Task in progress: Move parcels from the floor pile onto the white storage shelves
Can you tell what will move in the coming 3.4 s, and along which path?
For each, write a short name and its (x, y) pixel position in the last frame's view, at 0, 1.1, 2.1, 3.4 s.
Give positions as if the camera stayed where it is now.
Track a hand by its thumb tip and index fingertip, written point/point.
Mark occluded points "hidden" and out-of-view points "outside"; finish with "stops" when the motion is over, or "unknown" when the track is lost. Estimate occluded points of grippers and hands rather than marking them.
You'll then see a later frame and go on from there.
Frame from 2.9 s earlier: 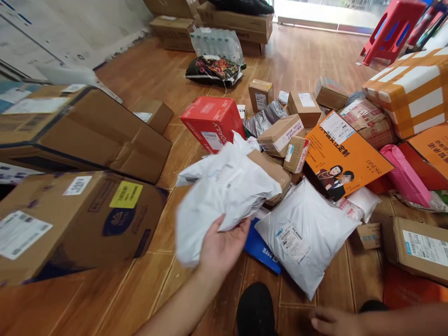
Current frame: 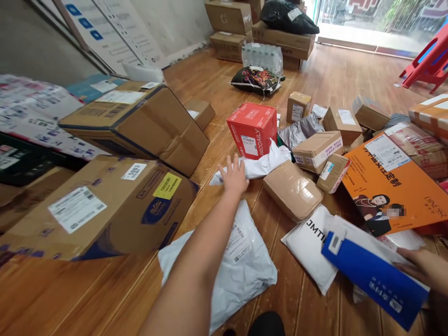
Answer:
large white mailer with shipping label: (253, 165) (245, 234) (302, 264) (235, 230)
blue and white envelope: (372, 271) (370, 292) stops
right hand: (398, 264)/(399, 257) (278, 241)/(284, 224) unknown

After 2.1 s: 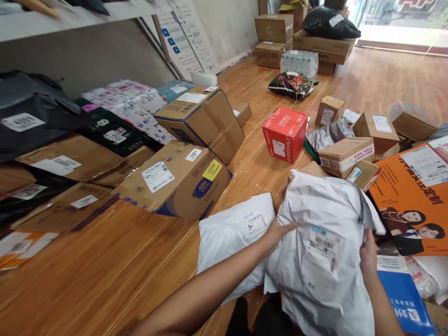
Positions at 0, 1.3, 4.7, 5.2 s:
large white mailer with shipping label: (323, 250) (271, 210) (265, 241) (259, 232)
left hand: (297, 225)/(297, 213) (245, 193)/(243, 189) (243, 217)/(238, 215) unknown

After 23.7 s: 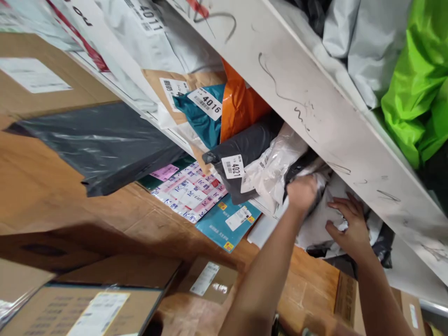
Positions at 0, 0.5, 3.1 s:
left hand: (318, 183)/(315, 189) (315, 179)/(306, 165) unknown
right hand: (329, 220)/(327, 207) (315, 215)/(319, 197) unknown

